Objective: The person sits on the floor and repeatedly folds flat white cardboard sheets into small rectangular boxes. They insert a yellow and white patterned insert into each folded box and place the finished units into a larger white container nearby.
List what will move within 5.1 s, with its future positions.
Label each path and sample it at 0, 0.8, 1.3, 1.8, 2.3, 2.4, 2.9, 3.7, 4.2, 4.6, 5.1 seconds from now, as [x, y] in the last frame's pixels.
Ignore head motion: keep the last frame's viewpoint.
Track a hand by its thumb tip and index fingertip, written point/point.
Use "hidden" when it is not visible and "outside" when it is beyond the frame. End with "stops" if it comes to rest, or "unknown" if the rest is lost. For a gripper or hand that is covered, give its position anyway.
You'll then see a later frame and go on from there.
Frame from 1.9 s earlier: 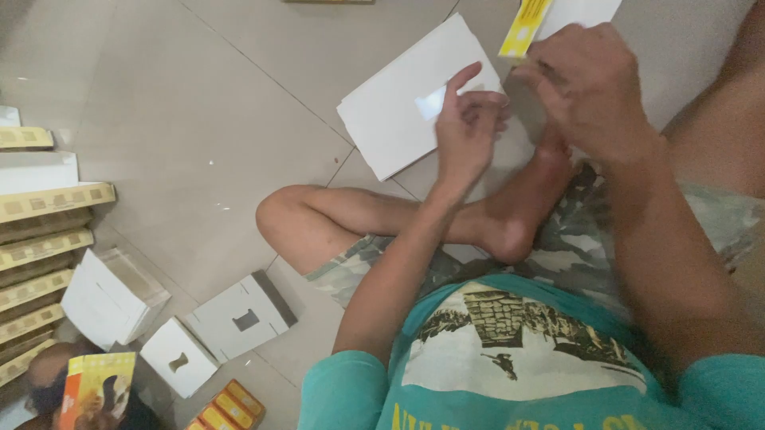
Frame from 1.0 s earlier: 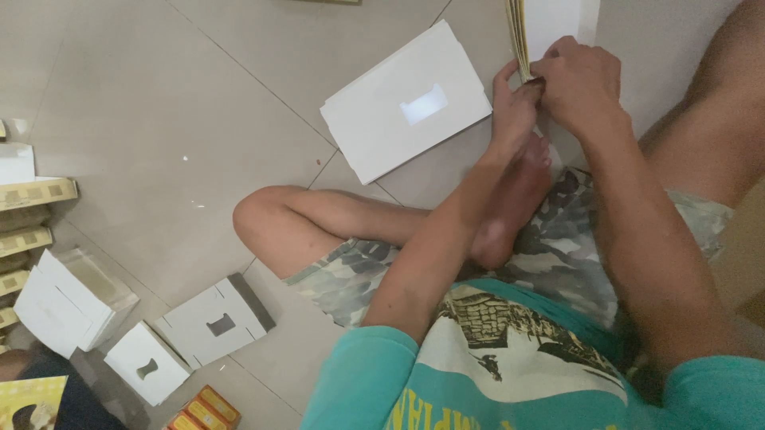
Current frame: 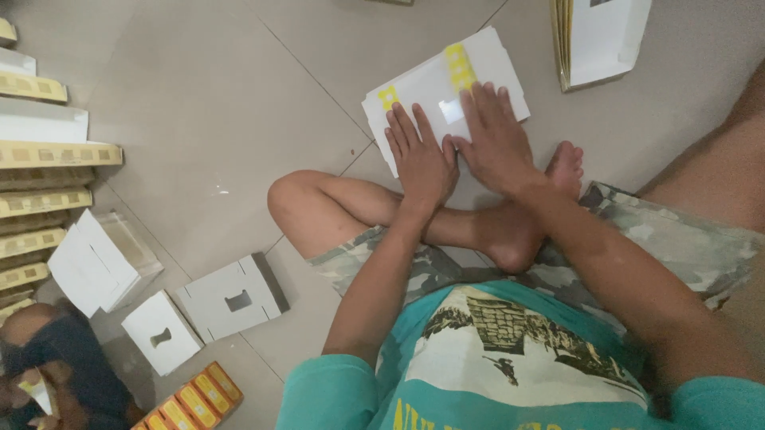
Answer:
yellow and white cardboard box: [445, 98] [443, 103] [447, 113] [442, 142] [452, 134] [446, 133] [455, 140] [437, 80] [472, 49] [427, 82] [400, 71]
left hand: [448, 137]/[417, 106] [377, 127]/[376, 87] [387, 118]/[396, 105] [430, 191]/[433, 138] [412, 153]/[431, 112] [462, 165]/[459, 113] [491, 159]/[481, 115] [455, 135]/[422, 96] [450, 133]/[445, 105] [428, 133]/[422, 126] [481, 148]/[472, 132]
right hand: [453, 135]/[463, 95] [505, 100]/[506, 49] [459, 74]/[459, 76] [482, 179]/[464, 139] [487, 137]/[466, 94] [486, 135]/[465, 86] [499, 131]/[492, 106] [497, 129]/[498, 129] [486, 114]/[491, 101] [472, 155]/[486, 139] [502, 127]/[496, 131]

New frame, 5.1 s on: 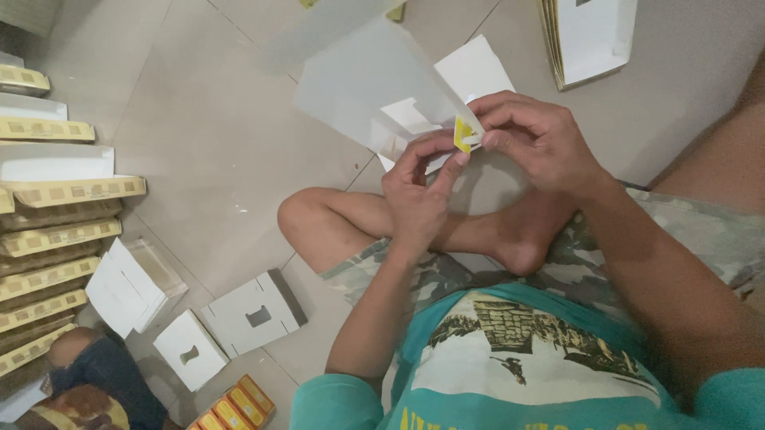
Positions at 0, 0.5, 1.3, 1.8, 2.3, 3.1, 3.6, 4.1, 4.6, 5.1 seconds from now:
yellow and white cardboard box: [380, 90] [382, 124] [435, 160] [424, 154] [452, 168] [405, 128] [455, 90] [422, 93] [396, 97] [385, 125]
left hand: [466, 154]/[456, 139] [457, 167]/[438, 146] [458, 165]/[448, 156] [453, 171]/[443, 159] [393, 147]/[403, 124] [411, 178]/[434, 108] [427, 149]/[411, 129] [419, 142]/[387, 131] [465, 154]/[457, 144] [444, 163]/[430, 148]
right hand: [483, 133]/[479, 136] [462, 164]/[460, 154] [483, 148]/[477, 135] [463, 172]/[460, 153] [486, 156]/[490, 113] [469, 181]/[458, 188] [469, 135]/[476, 139] [465, 151]/[482, 130] [482, 141]/[479, 138] [458, 165]/[451, 150]

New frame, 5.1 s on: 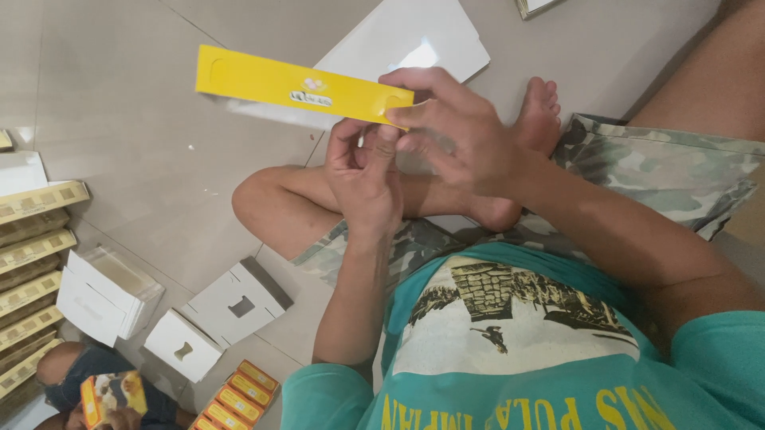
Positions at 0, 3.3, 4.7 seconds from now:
yellow and white cardboard box: [306, 96] outside outside
yellow and white cardboard box: [406, 50] [406, 50] [347, 82]
right hand: [402, 134]/[391, 117] [563, 33]/outside [448, 47]/[443, 24]

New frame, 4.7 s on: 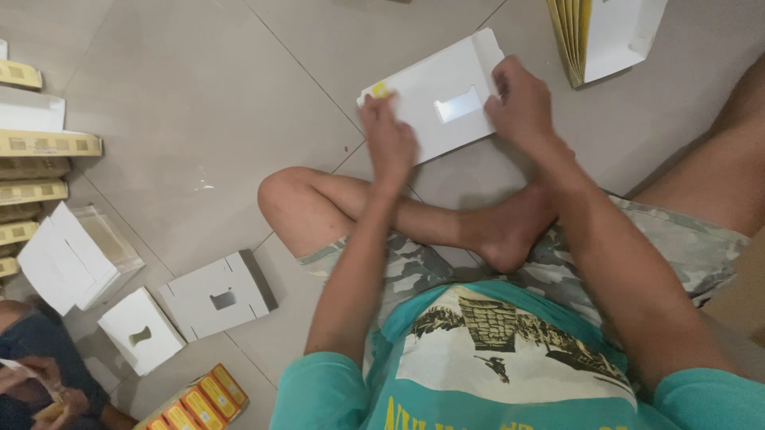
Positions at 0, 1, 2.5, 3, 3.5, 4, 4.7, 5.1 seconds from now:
yellow and white cardboard box: [438, 98] [443, 140] [446, 134] [454, 40] [422, 37] [413, 51] [388, 58] [396, 60]
left hand: [398, 127]/[396, 94] [403, 126]/[411, 126] [453, 154]/[454, 110] [421, 125]/[434, 114] [424, 121]/[419, 113] [458, 151]/[459, 141] [468, 148]/[460, 129] [473, 156]/[462, 140]
right hand: [498, 100]/[498, 81] [460, 111]/[468, 115] [499, 116]/[494, 90] [480, 104]/[476, 98] [457, 137]/[478, 92] [474, 129]/[483, 112] [485, 132]/[481, 136] [487, 143]/[486, 146]

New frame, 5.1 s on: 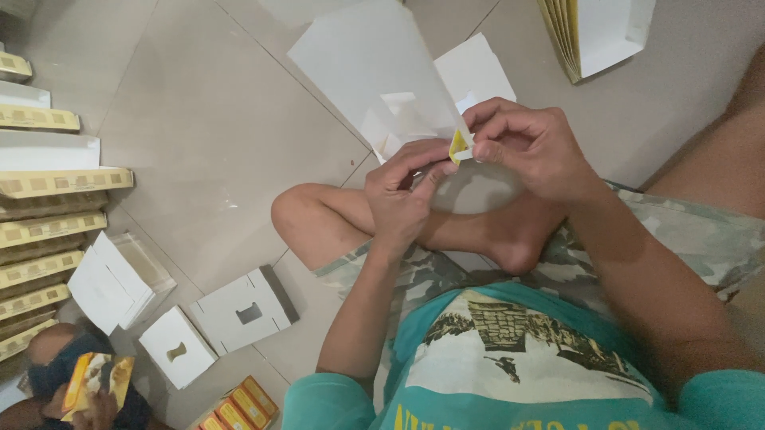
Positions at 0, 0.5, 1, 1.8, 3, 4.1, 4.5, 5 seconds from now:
yellow and white cardboard box: [380, 81] [381, 94] [421, 147] [428, 139] [370, 130] [416, 80] [382, 87] [370, 113]
left hand: [460, 165]/[448, 151] [435, 153]/[429, 134] [464, 162]/[465, 152] [444, 166]/[436, 153] [376, 205]/[421, 117] [445, 171]/[434, 163] [459, 170]/[450, 154] [428, 167]/[415, 139]
right hand: [473, 151]/[474, 153] [446, 168]/[442, 151] [467, 157]/[479, 103] [456, 175]/[445, 156] [466, 185]/[434, 188] [470, 157]/[482, 134] [473, 162]/[471, 158] [448, 186]/[439, 161]

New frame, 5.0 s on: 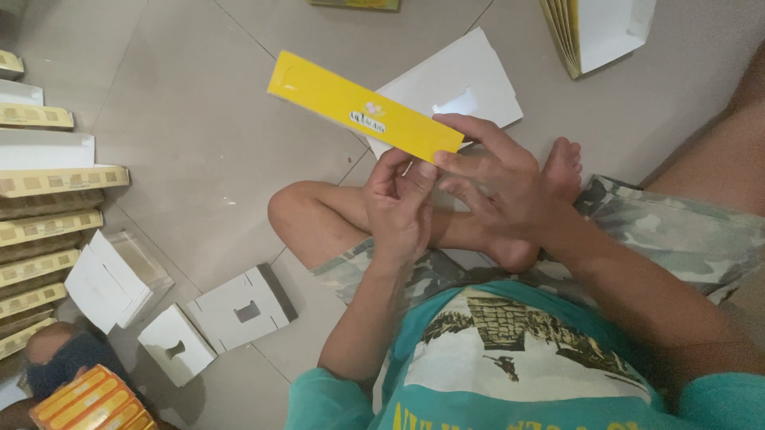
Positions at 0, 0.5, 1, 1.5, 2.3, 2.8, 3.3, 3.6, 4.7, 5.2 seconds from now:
yellow and white cardboard box: [366, 110] [414, 156] [409, 158] [413, 128] [541, 87] outside outside outside [623, 7] [623, 7]
yellow and white cardboard box: [452, 86] [452, 86] [452, 86] [452, 86] [452, 86] [452, 86] [452, 86] [452, 86] [388, 119] [399, 132]
left hand: [426, 165]/[412, 136] [447, 167]/[441, 152] [436, 177]/[425, 168] [430, 166]/[425, 148] [429, 113]/[485, 86] outside outside [569, 1]/outside [425, 153]/[382, 127] [382, 127]/[378, 93]
right hand: [446, 184]/[437, 158] [456, 166]/[466, 121] [462, 168]/[460, 164] [446, 181]/[436, 161] [470, 145]/[480, 111] [591, 59]/[614, 41] [589, 54]/[620, 46] [585, 66]/[602, 43] [476, 113]/[483, 71] [482, 86]/[462, 25]

